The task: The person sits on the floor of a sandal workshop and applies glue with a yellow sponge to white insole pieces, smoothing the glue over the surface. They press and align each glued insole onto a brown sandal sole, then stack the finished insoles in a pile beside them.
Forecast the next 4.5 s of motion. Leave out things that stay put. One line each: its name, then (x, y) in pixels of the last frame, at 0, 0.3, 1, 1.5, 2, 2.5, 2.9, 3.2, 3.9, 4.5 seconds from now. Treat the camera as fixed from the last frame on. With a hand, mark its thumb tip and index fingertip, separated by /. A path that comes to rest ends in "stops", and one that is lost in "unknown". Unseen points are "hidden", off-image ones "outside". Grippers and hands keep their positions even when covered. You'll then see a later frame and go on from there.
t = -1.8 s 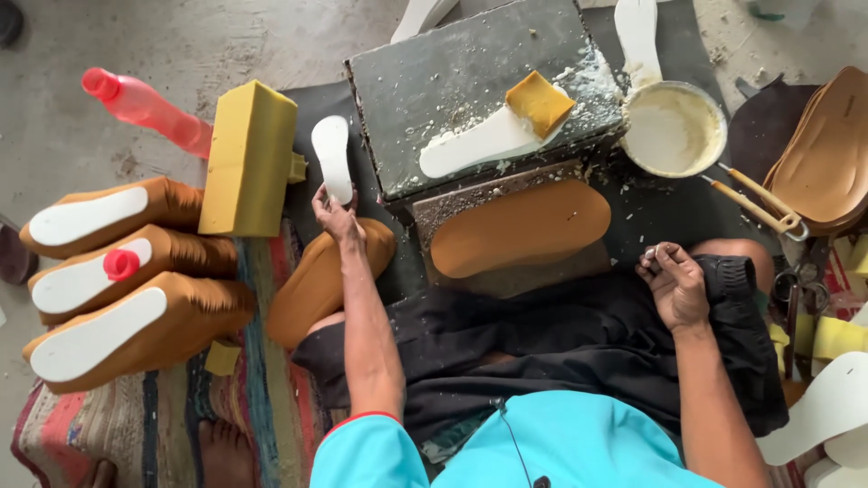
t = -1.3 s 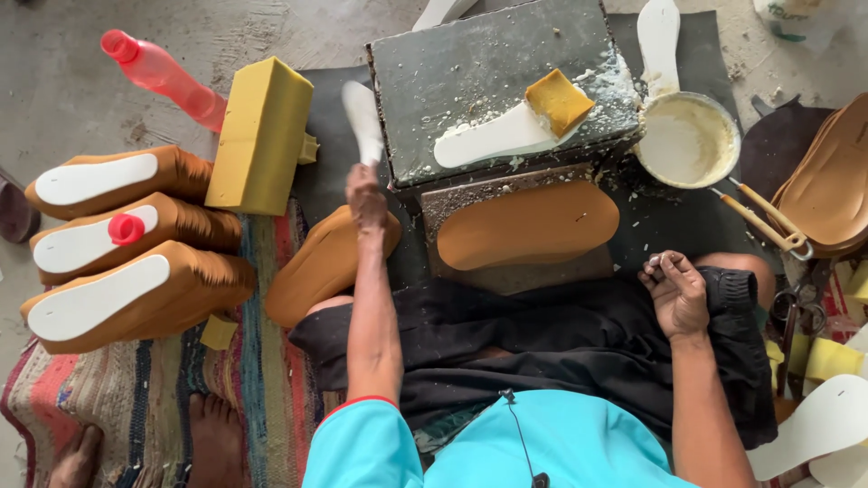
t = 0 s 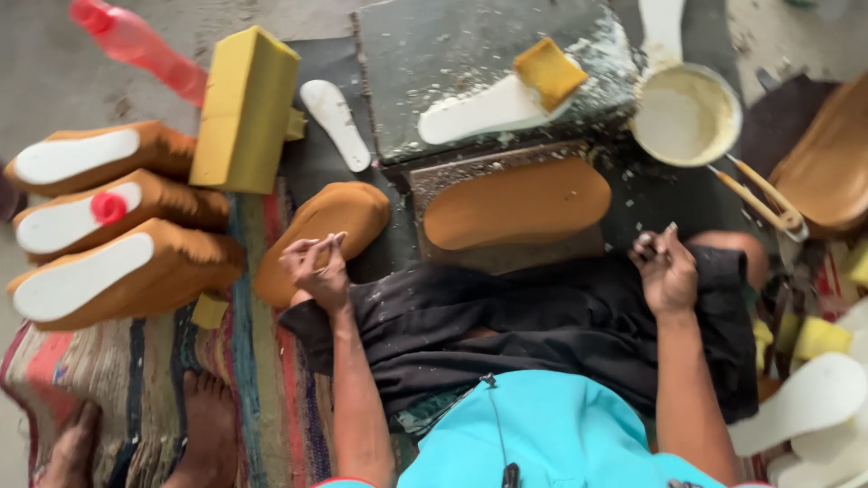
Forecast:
yellow glue sponge: (549, 73) (549, 73) (615, 77) (668, 224) (660, 216) (752, 150) (716, 138) (676, 138) (684, 137) (719, 109)
left hand: (345, 236)/(331, 235) (410, 226)/(392, 212) (420, 152)/(427, 111) (454, 264)/(461, 167) (449, 265)/(449, 173) (356, 264)/(350, 259) (376, 270)/(366, 268) (380, 270)/(365, 264) (430, 164)/(443, 153) (436, 159)/(451, 148)
right hand: (679, 229)/(664, 249) (691, 231)/(665, 251) (622, 92)/(635, 63) (692, 238)/(682, 220) (683, 230)/(676, 215) (792, 175)/(745, 146) (709, 161)/(737, 132) (693, 141)/(693, 133) (698, 146)/(700, 133) (722, 130)/(733, 98)

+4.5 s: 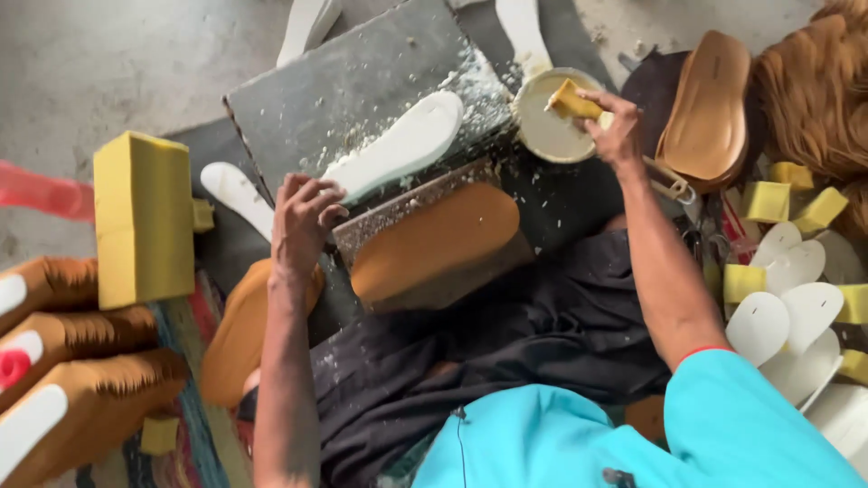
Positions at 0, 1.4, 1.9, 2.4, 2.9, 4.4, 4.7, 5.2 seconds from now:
yellow glue sponge: (575, 103) (456, 102) (467, 87) (289, 206) (343, 218) (383, 220) (388, 142) (387, 183)
white insole: (395, 150) (395, 150) (395, 150) (395, 150) (395, 150) (338, 129) (180, 152) (313, 196)
left hand: (335, 213)/(344, 200) (325, 214)/(345, 197) (352, 196)/(346, 153) (431, 133)/(461, 75) (380, 125)/(385, 105) (258, 118)/(262, 100) (129, 212)/(106, 198) (223, 266)/(207, 260)
right hand: (581, 121)/(579, 92) (463, 138)/(447, 110) (473, 108)/(476, 83) (382, 206)/(382, 182) (368, 245)/(361, 210) (398, 202)/(394, 169) (396, 174)/(401, 138) (399, 139)/(399, 91)

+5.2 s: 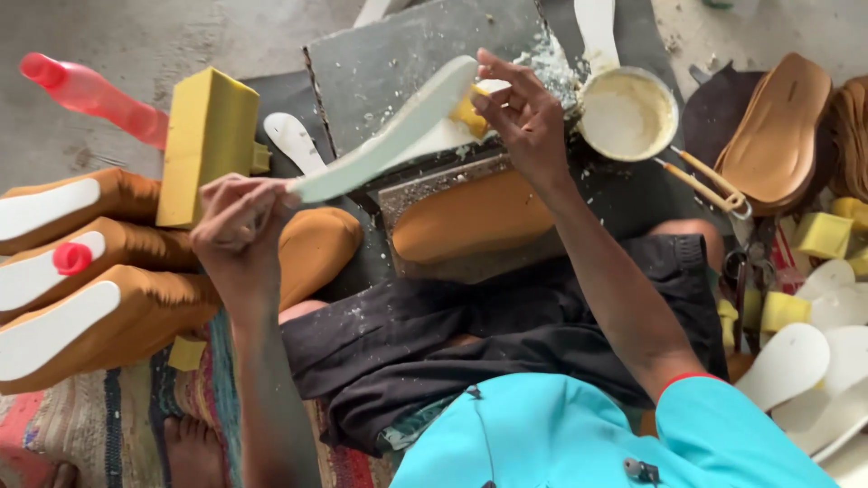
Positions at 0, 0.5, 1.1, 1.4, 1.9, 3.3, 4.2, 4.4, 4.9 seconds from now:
yellow glue sponge: (472, 111) (472, 111) (472, 111) (472, 111) (472, 111) (472, 111) (472, 111) (472, 111) (646, 114)
white insole: (392, 140) (487, 233) (476, 232) (476, 229) (480, 230) hidden hidden hidden hidden
left hand: (294, 194)/(282, 184) (408, 267)/(391, 248) (408, 250)/(389, 236) (415, 252)/(394, 236) (417, 252)/(397, 238) (416, 239)/(412, 228) (375, 230)/(370, 221) (385, 205)/(369, 180) (391, 183)/(385, 164)
right hand: (474, 103)/(483, 55) (553, 223)/(568, 205) (536, 222)/(548, 211) (542, 237)/(517, 220) (527, 258)/(489, 226) (561, 181)/(569, 183) (554, 191)/(572, 189) (458, 163)/(474, 117) (635, 145)/(649, 122)

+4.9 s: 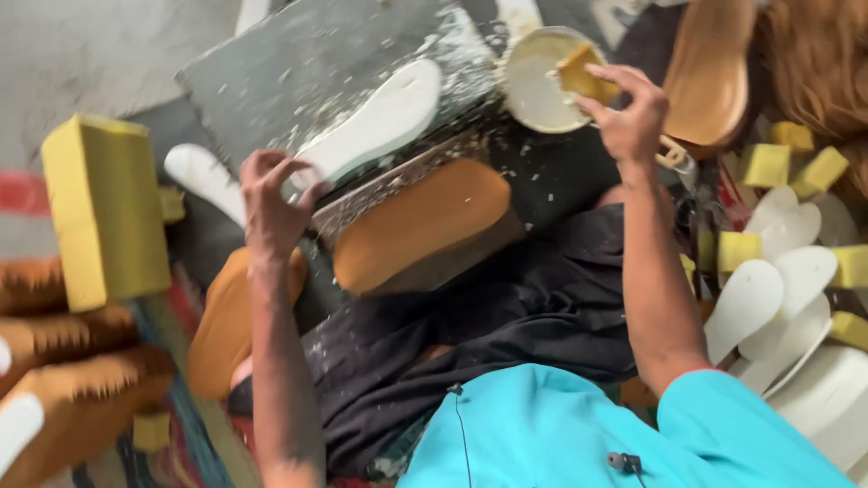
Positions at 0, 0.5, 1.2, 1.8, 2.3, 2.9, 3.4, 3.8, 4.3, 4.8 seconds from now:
yellow glue sponge: (586, 75) (544, 63) (332, 105) (299, 159) (370, 156) (379, 113) (395, 141) stops
white insole: (368, 130) (368, 130) (368, 130) (368, 130) (368, 130) (279, 175) (419, 303) (433, 225) (438, 220) (439, 219)
left hand: (320, 187)/(306, 167) (322, 197)/(314, 175) (314, 202)/(331, 172) (445, 80)/(490, 18) (329, 186)/(329, 163) (201, 254)/(191, 246) (332, 327)/(321, 321) (359, 268)/(315, 240) (371, 255)/(342, 237) (373, 257)/(347, 243)
right hand: (581, 97)/(594, 69) (540, 85)/(549, 48) (367, 130)/(345, 111) (360, 195)/(349, 166) (401, 171)/(371, 137) (411, 135)/(398, 97) (481, 244)/(482, 229) (503, 198)/(517, 168) (504, 207)/(500, 208) (508, 240)/(445, 207)

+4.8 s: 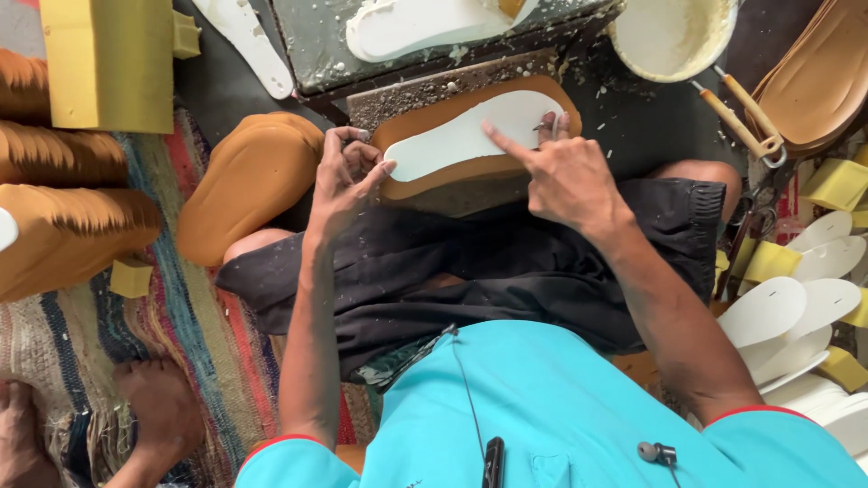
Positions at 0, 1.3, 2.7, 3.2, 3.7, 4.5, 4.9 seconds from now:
yellow glue sponge: (510, 7) (510, 7) (510, 7) (510, 7) outside outside outside
brown sandal sole: hidden (412, 259) (497, 123) stops
left hand: (392, 160)/(364, 137) (393, 253)/(407, 191) (425, 226)/(386, 96) (419, 131)/(390, 58) (376, 55)/(357, 31) (368, 49)/(362, 22) (358, 60)/(362, 31)
right hand: (545, 175)/(487, 121) (477, 227)/(459, 195) unknown

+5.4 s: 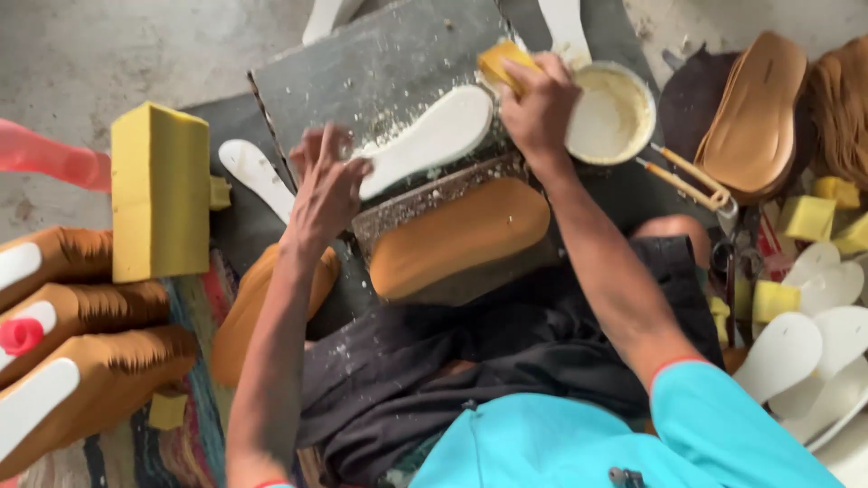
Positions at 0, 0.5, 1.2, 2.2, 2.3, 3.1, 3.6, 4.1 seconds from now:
yellow glue sponge: (507, 68) (529, 73) (564, 80) (556, 120) stops
white insole: (423, 142) (423, 142) (423, 142) (443, 104) (423, 69) (470, 241) (464, 233) (467, 229)
left hand: (362, 177)/(370, 169) (465, 94)/(489, 64) (372, 198)/(374, 171) (381, 88)/(381, 87) (370, 52)/(373, 51) (386, 279)/(371, 263) (386, 254)/(364, 239) (401, 253)/(379, 240)
right hand: (507, 84)/(509, 61) (375, 251)/(369, 225) (561, 106)/(563, 73) (416, 179)/(421, 139) (422, 171)/(429, 142) (540, 233)/(550, 213) (530, 208)/(554, 185) (539, 242)/(504, 217)

